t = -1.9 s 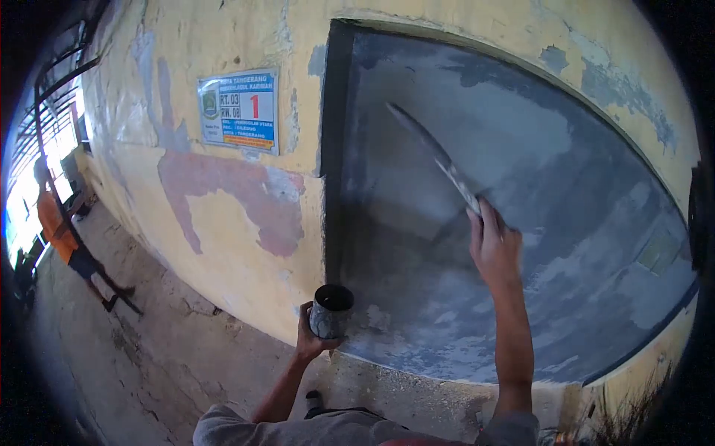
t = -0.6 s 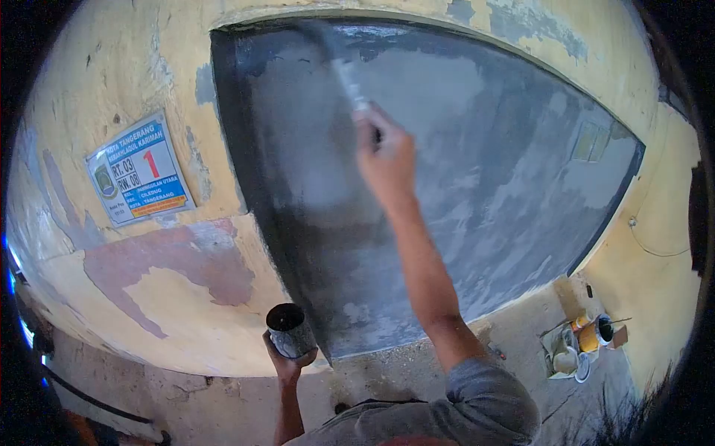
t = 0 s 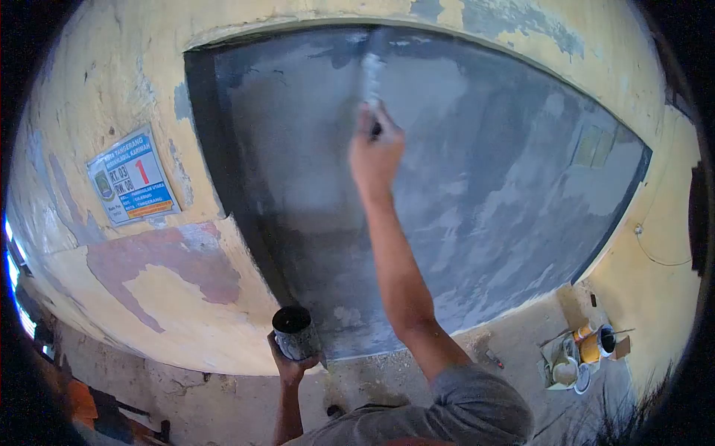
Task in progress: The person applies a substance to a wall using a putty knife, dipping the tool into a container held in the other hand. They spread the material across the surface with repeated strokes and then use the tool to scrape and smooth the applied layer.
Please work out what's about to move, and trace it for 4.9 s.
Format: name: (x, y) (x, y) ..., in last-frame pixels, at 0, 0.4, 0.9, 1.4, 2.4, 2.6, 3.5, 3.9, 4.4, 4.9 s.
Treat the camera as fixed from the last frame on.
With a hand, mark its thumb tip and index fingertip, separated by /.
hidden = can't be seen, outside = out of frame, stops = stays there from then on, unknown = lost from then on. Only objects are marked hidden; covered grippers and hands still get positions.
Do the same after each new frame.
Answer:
cement-stained black cup: (295, 332) (300, 333) (307, 331) (303, 332) (291, 311) (286, 313) (246, 325) (238, 324) (243, 335) (238, 338)
long-handled flat brush-like spreading tool: (371, 78) (394, 81) (412, 84) (445, 101) (424, 94) (485, 127) (307, 90) (293, 84) (248, 124) (251, 113)
left hand: (318, 358)/(282, 329) (324, 354)/(288, 329) (332, 354)/(295, 327) (325, 353)/(289, 329) (309, 337)/(277, 308) (309, 338)/(274, 307) (262, 345)/(238, 322) (256, 345)/(226, 321) (259, 354)/(234, 330) (254, 356)/(230, 334)
right hand: (375, 113)/(375, 110) (406, 118)/(412, 110) (403, 114)/(402, 111) (438, 128)/(441, 120) (428, 123)/(430, 120) (460, 143)/(459, 139) (316, 133)/(328, 119) (291, 124)/(289, 124) (266, 156)/(281, 149) (269, 149)/(288, 136)

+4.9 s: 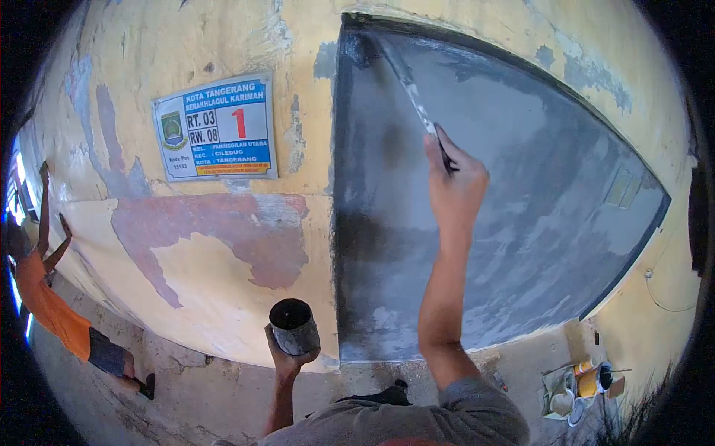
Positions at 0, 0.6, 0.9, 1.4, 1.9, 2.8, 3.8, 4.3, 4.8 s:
cement-stained black cup: (294, 326) (279, 315) (277, 314) (295, 317) (297, 315) (320, 312) (450, 288) (424, 307) (424, 307)
long-handled flat brush-like spreading tool: (414, 98) (426, 73) (491, 136) (403, 100) (424, 84) (547, 120) (541, 153) (594, 173) (551, 145)
left hand: (312, 347)/(282, 321) (301, 339)/(267, 311) (296, 337)/(263, 308) (313, 344)/(277, 314) (315, 340)/(285, 311) (336, 337)/(307, 306) (464, 310)/(429, 280) (446, 323)/(400, 304) (438, 321)/(400, 306)
right hand: (433, 136)/(441, 129) (443, 119)/(451, 110) (465, 159)/(471, 154) (419, 149)/(426, 139) (428, 129)/(421, 127) (546, 152)/(550, 145) (555, 177)/(550, 171) (586, 192)/(587, 190) (566, 181)/(565, 174)

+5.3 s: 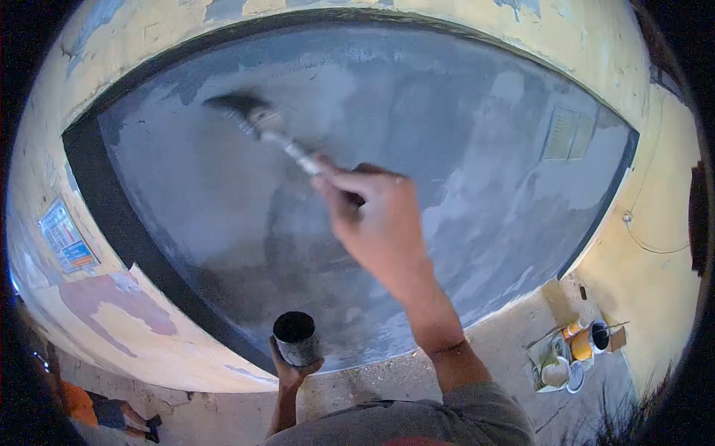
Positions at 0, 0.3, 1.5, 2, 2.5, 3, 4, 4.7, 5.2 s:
cement-stained black cup: (297, 338) (278, 348) (293, 366) (327, 383) (348, 382) (400, 390) (405, 405) (408, 428) (405, 426)
long-handled flat brush-like spreading tool: (277, 134) (423, 83) (446, 325) (418, 274) (472, 344) (513, 400) (520, 428) (446, 433) (426, 432)
left hand: (320, 362)/(282, 334) (293, 373)/(266, 339) (297, 395)/(280, 353) (340, 407)/(315, 372) (358, 410)/(334, 373) (409, 424)/(386, 379) (405, 430)/(388, 390) outside/(396, 412) (405, 444)/(394, 410)
right hand: (352, 181)/(347, 170) (431, 142)/(432, 132) (432, 366)/(447, 352) (427, 311)/(427, 295) outside (528, 402)/(519, 394) (573, 432)/(566, 427) (469, 427)/(474, 426) (427, 429)/(435, 428)

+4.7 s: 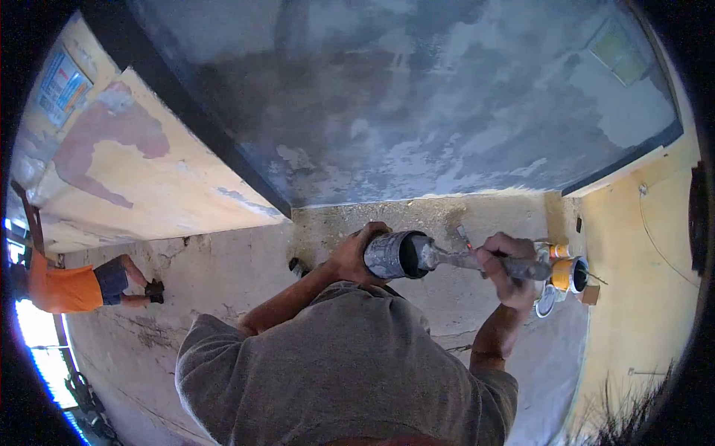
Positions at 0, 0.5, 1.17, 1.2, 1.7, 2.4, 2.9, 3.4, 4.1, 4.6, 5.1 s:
cement-stained black cup: (398, 255) (396, 248) (371, 223) (371, 222) (366, 211) (367, 205) (363, 205) (358, 204) (351, 202) (350, 197) (262, 185)
long-handled flat brush-like spreading tool: (447, 258) (424, 249) (395, 216) (393, 215) (389, 205) (394, 195) (411, 198) (420, 206) (456, 228) (441, 209) (364, 114)
left hand: (387, 280)/(388, 230) (390, 274)/(388, 222) (366, 251)/(356, 197) (365, 250)/(355, 197) (363, 239)/(351, 187) (365, 231)/(350, 180) (360, 233)/(342, 182) unknown
right hand: (475, 256)/(480, 260) (426, 243)/(434, 246) (400, 208)/(410, 212) (396, 207)/(407, 211) (398, 194)/(408, 201) (407, 182)/(412, 193) (443, 185)/(438, 193) (486, 203)/(477, 203) (519, 232)/(513, 229) (506, 217)/(501, 220) (437, 126)/(421, 126)

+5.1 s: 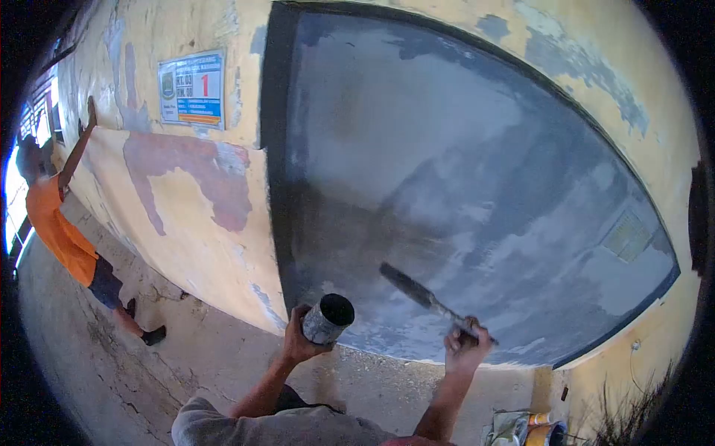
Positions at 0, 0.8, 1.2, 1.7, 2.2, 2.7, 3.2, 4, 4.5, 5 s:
cement-stained black cup: (328, 319) (254, 276) (259, 275) (257, 275) (255, 275) (252, 273) (255, 273) (256, 273) (241, 268) (248, 273)
long-handled flat brush-like spreading tool: (436, 303) (342, 40) (325, 32) (321, 38) (289, 32) (346, 53) (362, 55) (368, 82) (297, 71) (317, 67)
left hand: (333, 343)/(309, 307) (254, 298)/(244, 263) (256, 298)/(248, 261) unknown
right hand: (481, 324)/(470, 321) (363, 73)/(365, 68) (340, 56)/(348, 50) (332, 59)/(338, 54) (298, 54)/(304, 48) (367, 91)/(365, 85) (386, 107)/(381, 99) (366, 129)/(360, 122) (314, 113)/(307, 111) (347, 103)/(340, 100)

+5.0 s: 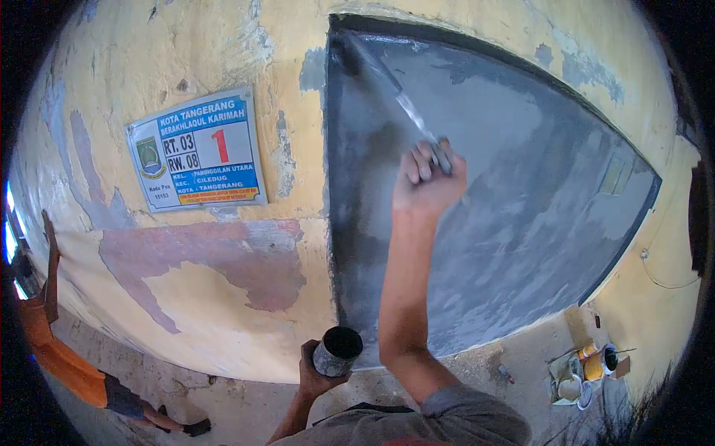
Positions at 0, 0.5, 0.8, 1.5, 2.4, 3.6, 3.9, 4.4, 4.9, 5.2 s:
cement-stained black cup: (336, 351) (341, 351) (345, 351) (335, 348) (332, 346) (334, 345) (337, 345) (344, 344) (355, 343) (359, 341)
long-handled flat brush-like spreading tool: (406, 105) (426, 69) (445, 82) (434, 66) (426, 84) (506, 99) (475, 90) (468, 70) (473, 68) (547, 108)
left hand: (350, 373)/(320, 344) (355, 372)/(323, 345) (357, 372)/(325, 345) (345, 371)/(317, 341) (344, 368)/(313, 340) (346, 368)/(316, 340) (349, 368)/(320, 339) (355, 366)/(327, 338) (368, 366)/(340, 337) (373, 363)/(342, 336)
right hand: (461, 148)/(450, 145) (487, 109)/(474, 105) (511, 108)/(498, 105) (494, 114)/(480, 107) (483, 130)/(470, 127) (552, 152)/(538, 142) (537, 135)/(521, 128) (531, 107)/(517, 102) (537, 103)/(522, 98) (581, 147)/(574, 141)

